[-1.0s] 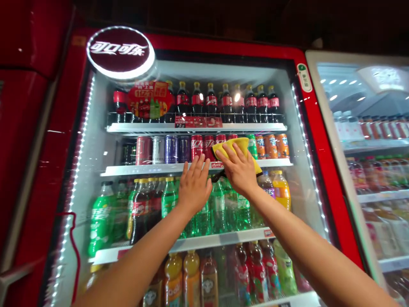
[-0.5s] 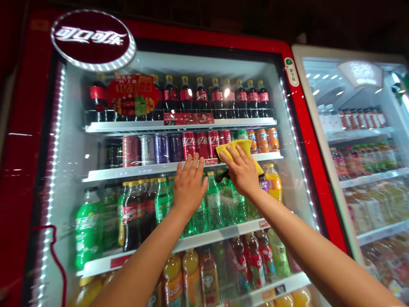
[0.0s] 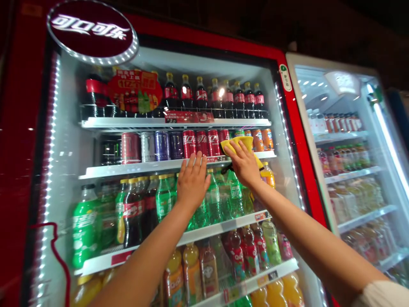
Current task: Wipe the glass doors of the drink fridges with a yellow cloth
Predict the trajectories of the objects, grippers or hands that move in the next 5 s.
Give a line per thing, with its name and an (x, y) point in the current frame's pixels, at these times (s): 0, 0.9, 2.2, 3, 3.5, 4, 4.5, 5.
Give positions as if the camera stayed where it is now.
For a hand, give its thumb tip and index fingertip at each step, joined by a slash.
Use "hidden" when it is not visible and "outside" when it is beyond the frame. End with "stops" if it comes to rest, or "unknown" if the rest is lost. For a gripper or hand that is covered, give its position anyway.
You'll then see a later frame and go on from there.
yellow cleaning cloth: (241, 150) (256, 151) (292, 151) (297, 138) (292, 134) (284, 133) (277, 133) (264, 138)
left hand: (208, 174)/(207, 154) (229, 177)/(234, 158) (267, 171)/(270, 155) (274, 160)/(275, 145) (270, 158)/(271, 143) (256, 158)/(254, 144) (242, 160)/(242, 143) (225, 162)/(224, 145)
right hand: (235, 160)/(223, 146) (249, 160)/(238, 146) (284, 156)/(276, 143) (289, 142)/(281, 130) (284, 142)/(275, 133) (275, 143)/(267, 133) (266, 144)/(258, 135) (255, 149)/(244, 142)

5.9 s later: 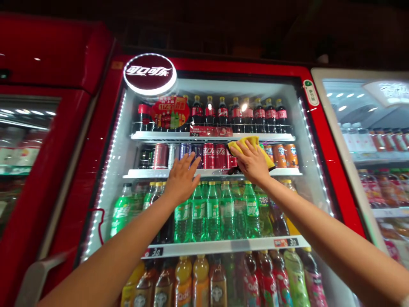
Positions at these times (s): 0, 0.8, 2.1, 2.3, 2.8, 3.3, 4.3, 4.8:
yellow cleaning cloth: (250, 152) (229, 148) (201, 156) (189, 150) (162, 154) (137, 151) (114, 154) (137, 153)
left hand: (198, 174)/(200, 159) (200, 177)/(203, 161) (143, 179)/(147, 163) (135, 181)/(139, 164) (111, 188)/(117, 170) (98, 193)/(104, 175) (80, 183)/(83, 165) (87, 182)/(92, 164)
right hand: (239, 159)/(231, 149) (220, 152)/(212, 140) (192, 164)/(180, 159) (177, 154)/(172, 144) (147, 156)/(143, 149) (119, 154)/(116, 151) (96, 162)/(86, 160) (118, 155)/(114, 144)

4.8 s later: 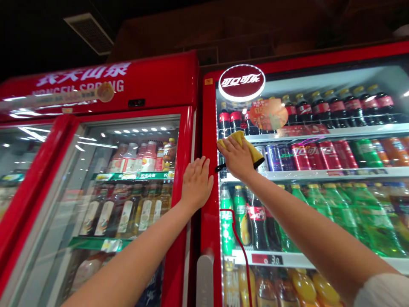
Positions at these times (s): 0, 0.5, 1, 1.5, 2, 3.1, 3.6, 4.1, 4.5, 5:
yellow cleaning cloth: (240, 148) (258, 139) (282, 137) (297, 131) (308, 124) (375, 123) (393, 122) (408, 122) outside outside
left hand: (210, 175)/(209, 160) (230, 166)/(230, 151) (251, 157)/(250, 144) (253, 156)/(252, 144) (282, 146)/(281, 131) (326, 139)/(318, 128) (328, 141)/(322, 127) (340, 145)/(339, 130) (365, 142)/(364, 126) (386, 141)/(384, 127)
right hand: (226, 151)/(217, 142) (246, 143)/(236, 138) (270, 142)/(259, 132) (284, 134)/(271, 127) (297, 130)/(281, 122) (358, 130)/(338, 118) (371, 125)/(356, 110) (382, 126)/(363, 116) (400, 121)/(394, 105) outside/(402, 99)

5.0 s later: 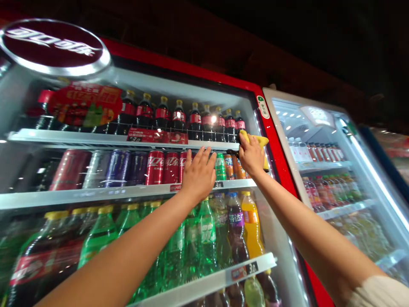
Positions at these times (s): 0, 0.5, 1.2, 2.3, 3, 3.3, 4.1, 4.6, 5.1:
yellow cleaning cloth: (255, 148) (259, 141) (276, 142) (252, 126) (222, 142) (212, 138) (163, 143) (118, 147) (126, 155)
left hand: (214, 170)/(217, 156) (227, 164)/(229, 152) (257, 164)/(258, 152) (222, 157)/(220, 144) (180, 159)/(178, 144) (160, 166)/(160, 149) (57, 189)/(70, 165) (34, 195)/(52, 167) (16, 207)/(45, 177)
right hand: (239, 147)/(236, 133) (247, 143)/(240, 130) (265, 143)/(259, 133) (239, 128)/(233, 119) (210, 149)/(198, 143) (195, 137)/(191, 128) (142, 145)/(135, 138) (89, 159)/(76, 147) (106, 165)/(97, 153)

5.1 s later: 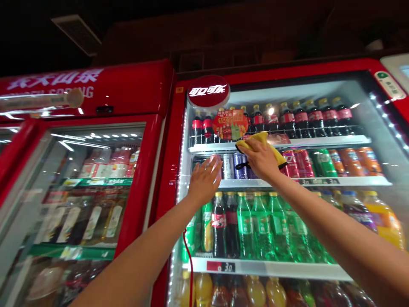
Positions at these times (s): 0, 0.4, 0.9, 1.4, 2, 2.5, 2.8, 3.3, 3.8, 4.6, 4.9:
yellow cleaning cloth: (260, 148) (228, 146) (211, 149) (189, 151) (188, 139) (181, 170) (184, 190) (186, 234) (174, 259) outside outside
left hand: (219, 178)/(222, 163) (203, 177)/(204, 161) (182, 184)/(184, 168) (175, 192)/(176, 175) (164, 188)/(164, 168) (166, 201)/(166, 179) (158, 219)/(169, 200) (148, 271)/(167, 249) (137, 297)/(156, 260) outside outside
right hand: (249, 156)/(239, 148) (218, 153)/(209, 147) (199, 154)/(192, 148) (179, 158)/(170, 152) (179, 145)/(172, 135) (174, 184)/(166, 176) (179, 203)/(165, 196) (178, 251)/(163, 244) (169, 271)/(151, 260) outside outside

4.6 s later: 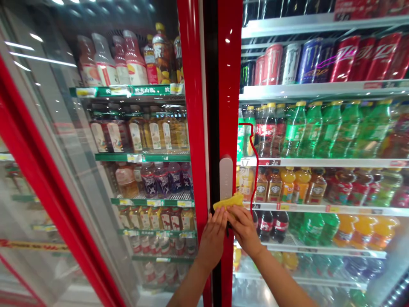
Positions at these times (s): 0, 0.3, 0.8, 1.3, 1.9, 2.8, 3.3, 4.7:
yellow cleaning cloth: (229, 205) (240, 208) (274, 196) (278, 190) (284, 199) hidden hidden hidden
red-framed Coca-Cola fridge glass door: (320, 153) (320, 153) (388, 149) outside outside hidden hidden hidden
left hand: (217, 230)/(228, 213) (217, 229)/(227, 209) (232, 179)/(225, 182) (226, 185)/(221, 182) (227, 195)/(222, 192) outside/(282, 238) outside/(365, 299) unknown
right hand: (232, 221)/(225, 211) (236, 223)/(227, 213) (276, 209)/(268, 199) (279, 200)/(265, 188) (285, 208)/(270, 194) unknown

